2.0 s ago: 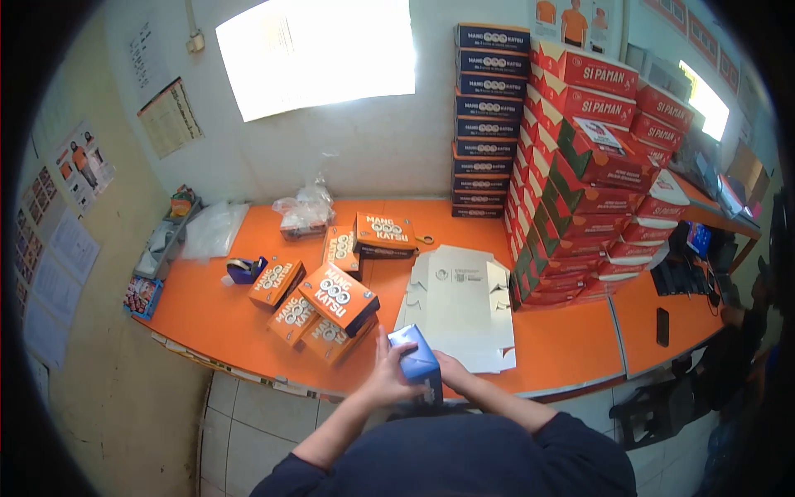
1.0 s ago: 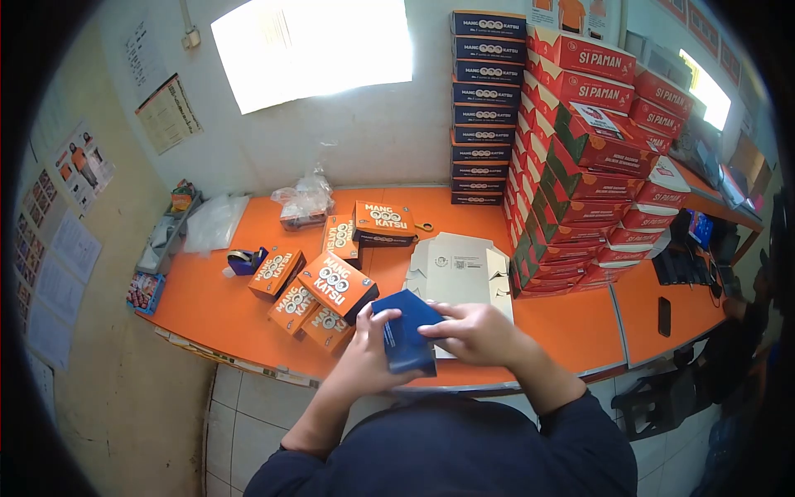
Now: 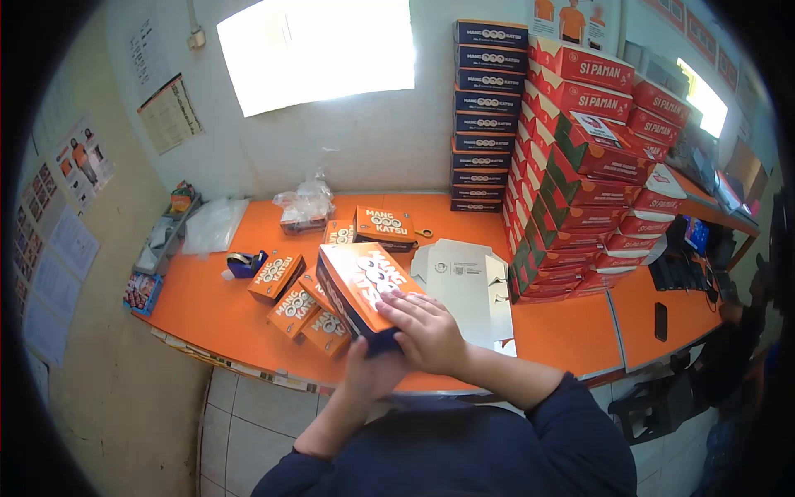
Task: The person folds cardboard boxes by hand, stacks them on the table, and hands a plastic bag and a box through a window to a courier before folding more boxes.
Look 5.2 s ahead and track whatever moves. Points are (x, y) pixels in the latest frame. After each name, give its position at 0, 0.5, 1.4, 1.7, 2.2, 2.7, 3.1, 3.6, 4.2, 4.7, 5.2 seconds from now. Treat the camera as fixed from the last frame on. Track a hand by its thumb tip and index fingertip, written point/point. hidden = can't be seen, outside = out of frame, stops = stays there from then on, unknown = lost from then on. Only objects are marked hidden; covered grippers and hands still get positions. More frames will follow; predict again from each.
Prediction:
orange and navy Mang Katsu box: (368, 293) (347, 293) (293, 301) (298, 298) (287, 294) stops
foldable orange and navy Mang Katsu box: (463, 293) (463, 293) (463, 293) (454, 300) (449, 251) (377, 301) (312, 315) (305, 296) (357, 307) (358, 319) (354, 314)
left hand: (378, 344)/(402, 309) (352, 341)/(396, 319) (287, 316)/(292, 306) (289, 306)/(268, 303) (303, 313)/(271, 291) (320, 321)/(339, 315) (280, 310)/(287, 283) (304, 312)/(302, 288) (377, 303)/(370, 280) (405, 301)/(397, 286) (407, 299)/(392, 288)
right hand: (394, 342)/(383, 302) (403, 343)/(378, 311) (340, 362)/(313, 341) (431, 360)/(428, 340) (457, 274)/(464, 272) (309, 349)/(279, 316) (307, 344)/(308, 333) (338, 351)/(330, 324) (390, 312)/(387, 299) (403, 299)/(400, 286) (414, 290)/(408, 286)

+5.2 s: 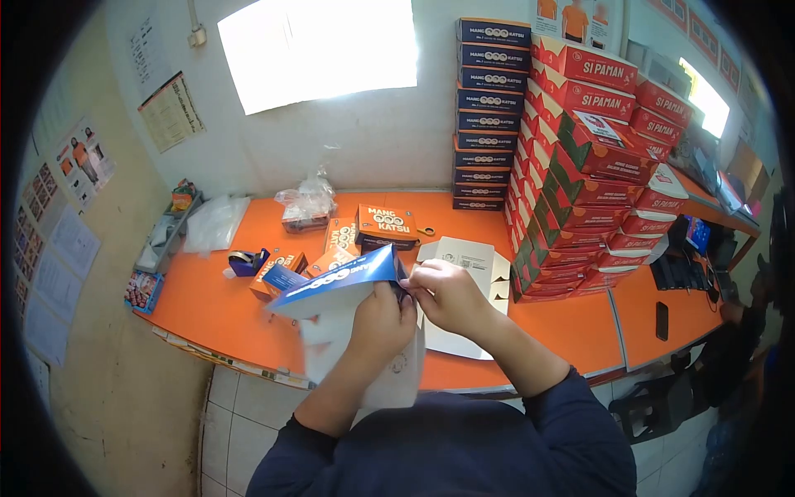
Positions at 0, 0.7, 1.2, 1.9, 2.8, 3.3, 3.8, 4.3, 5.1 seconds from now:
foldable orange and navy Mang Katsu box: (356, 313) (374, 279) (367, 312) (340, 303) (396, 344) (421, 361) (419, 353) (420, 358) (413, 329)
left hand: (410, 298)/(395, 287) (425, 309)/(435, 276) (407, 294)/(408, 275) (419, 299)/(412, 285) (453, 363)/(447, 353) (413, 392)/(425, 356) (407, 374)/(413, 350) (399, 366)/(381, 343) (409, 375)/(408, 308)
right hand: (417, 289)/(411, 285) (455, 266)/(432, 236) (432, 303)/(435, 289) (406, 301)/(413, 282) (467, 308)/(459, 309) (437, 369)/(433, 342) (438, 381)/(425, 358) (452, 353)/(458, 339) (460, 330)/(439, 320)

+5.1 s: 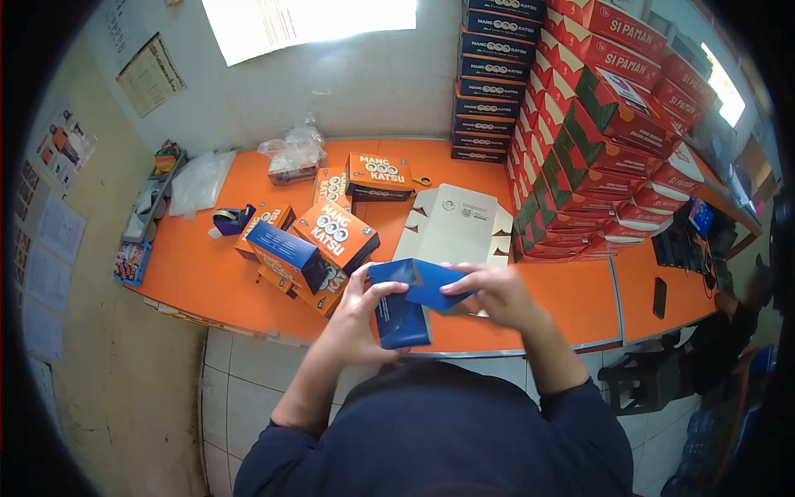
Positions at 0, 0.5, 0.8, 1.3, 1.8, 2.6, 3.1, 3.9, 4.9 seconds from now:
foldable orange and navy Mang Katsu box: (410, 302) (403, 287) (375, 283) (356, 255) (370, 271) (439, 271) (463, 259) (472, 256) (472, 256)
left hand: (404, 348)/(405, 275) (403, 346)/(388, 262) (366, 329)/(355, 243) (331, 280)/(385, 262) (405, 318)/(401, 283) (433, 353)/(406, 322) (304, 336)/(295, 314) (225, 290)/(215, 275) (223, 287)/(203, 281)
right hand: (461, 300)/(439, 288) (420, 344)/(398, 290) (419, 341)/(390, 279) (402, 308)/(390, 285) (429, 298)/(412, 253) (448, 298)/(442, 243) (457, 284)/(455, 243) (382, 294)/(389, 269) (368, 237)/(382, 199)

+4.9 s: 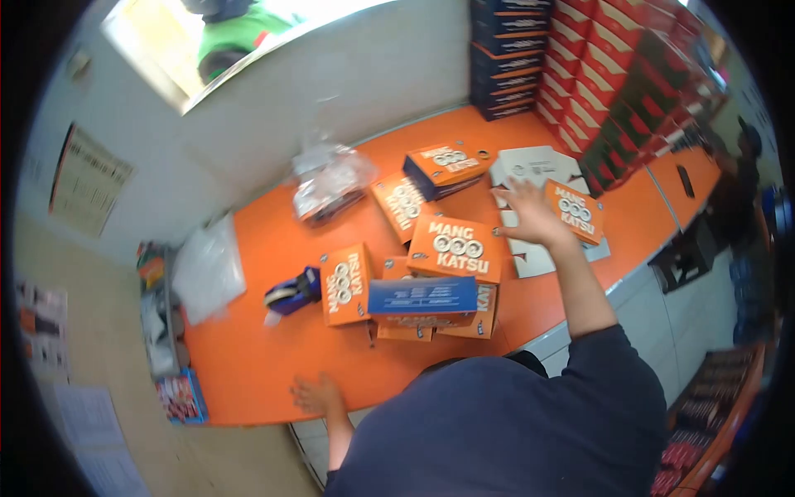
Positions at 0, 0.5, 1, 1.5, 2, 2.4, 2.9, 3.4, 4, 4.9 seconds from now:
foldable orange and navy Mang Katsu box: (574, 211) (562, 219) (523, 121) stops
clear plastic bag holding a box with receipt: (330, 188) (330, 188) (330, 188) (330, 188) (320, 191) (322, 191) (324, 194) (325, 200) (305, 266) (373, 344)
left hand: (322, 373)/(293, 379) (320, 373)/(293, 379) (327, 374)/(304, 379) (333, 377)/(310, 379) (334, 378)/(309, 379) (333, 379)/(310, 380) (333, 378)/(309, 379) (333, 379)/(309, 380) (246, 335)/(282, 291) (359, 380)/(301, 322)
right hand: (506, 238)/(500, 192) (572, 246)/(557, 195) (527, 139)/(511, 116) (424, 172)/(404, 157) (343, 190)/(335, 165) (324, 253)/(315, 243) (329, 196)/(320, 186) (329, 217)/(323, 217) (354, 286)/(344, 283) (435, 334)/(433, 324)

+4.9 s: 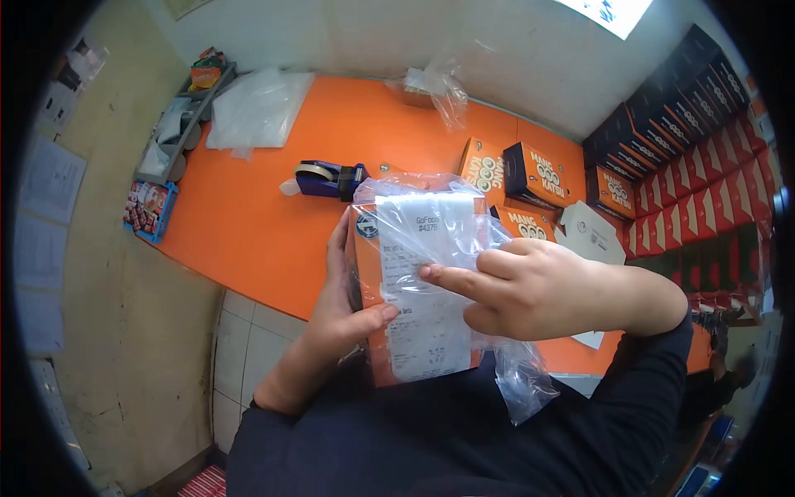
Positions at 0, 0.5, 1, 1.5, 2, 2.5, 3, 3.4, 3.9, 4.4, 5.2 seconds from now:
clear plastic bag holding a box with receipt: (420, 283) (438, 275) (426, 242) (429, 250) (430, 250) (434, 254) (433, 255) (449, 281) (591, 168) (620, 29) hidden
left hand: (393, 312)/(357, 213) (410, 302)/(372, 210) (406, 259)/(370, 188) (391, 264)/(368, 199) (407, 266)/(375, 200) (397, 267)/(376, 204) (394, 260)/(391, 199) (443, 242)/(461, 238) (295, 230)/(290, 216) (299, 266)/(285, 252) (302, 264)/(287, 249)
right hand: (492, 314)/(497, 304) (546, 298)/(551, 288) (561, 238)/(545, 218) (509, 248)/(477, 229) (516, 263)/(482, 243) (520, 262)/(484, 245) (537, 229)/(497, 216) (518, 257)/(491, 253) (636, 205)/(620, 180) (631, 30)/(640, 52) (564, 105)/(571, 72)

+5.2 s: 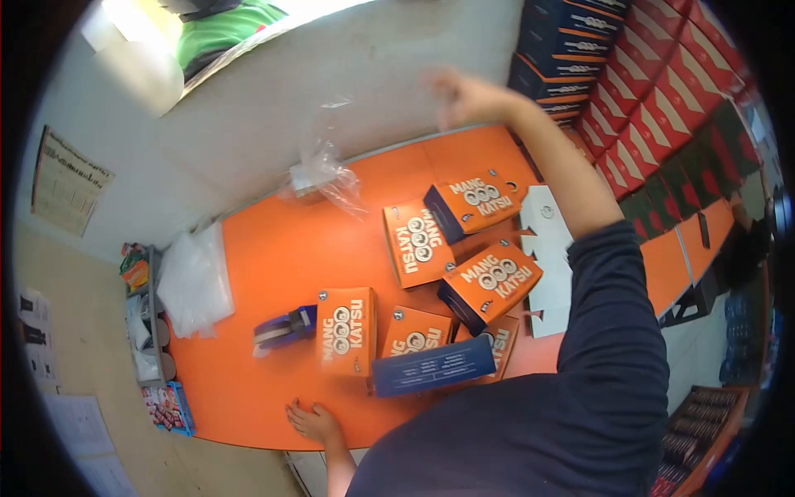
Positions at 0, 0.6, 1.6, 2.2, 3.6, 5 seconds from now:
orange and navy Mang Katsu box: (434, 367) (434, 367) (434, 367) (434, 367) (602, 129) (580, 110)
orange and navy Mang Katsu box: (473, 204) (478, 191) (590, 154) stops
orange and navy Mang Katsu box: (491, 285) (491, 285) (491, 284) (582, 121) (592, 143) (592, 143)
left hand: (313, 407)/(293, 402) (310, 407)/(293, 402) (312, 406)/(293, 401) (312, 406)/(294, 402) (335, 364)/(313, 343) (330, 382)/(316, 369)
right hand: (449, 122)/(436, 71) (485, 219)/(444, 170) (528, 303)/(473, 266) (591, 139)/(572, 115) (611, 130)/(605, 144) (589, 149)/(598, 150)

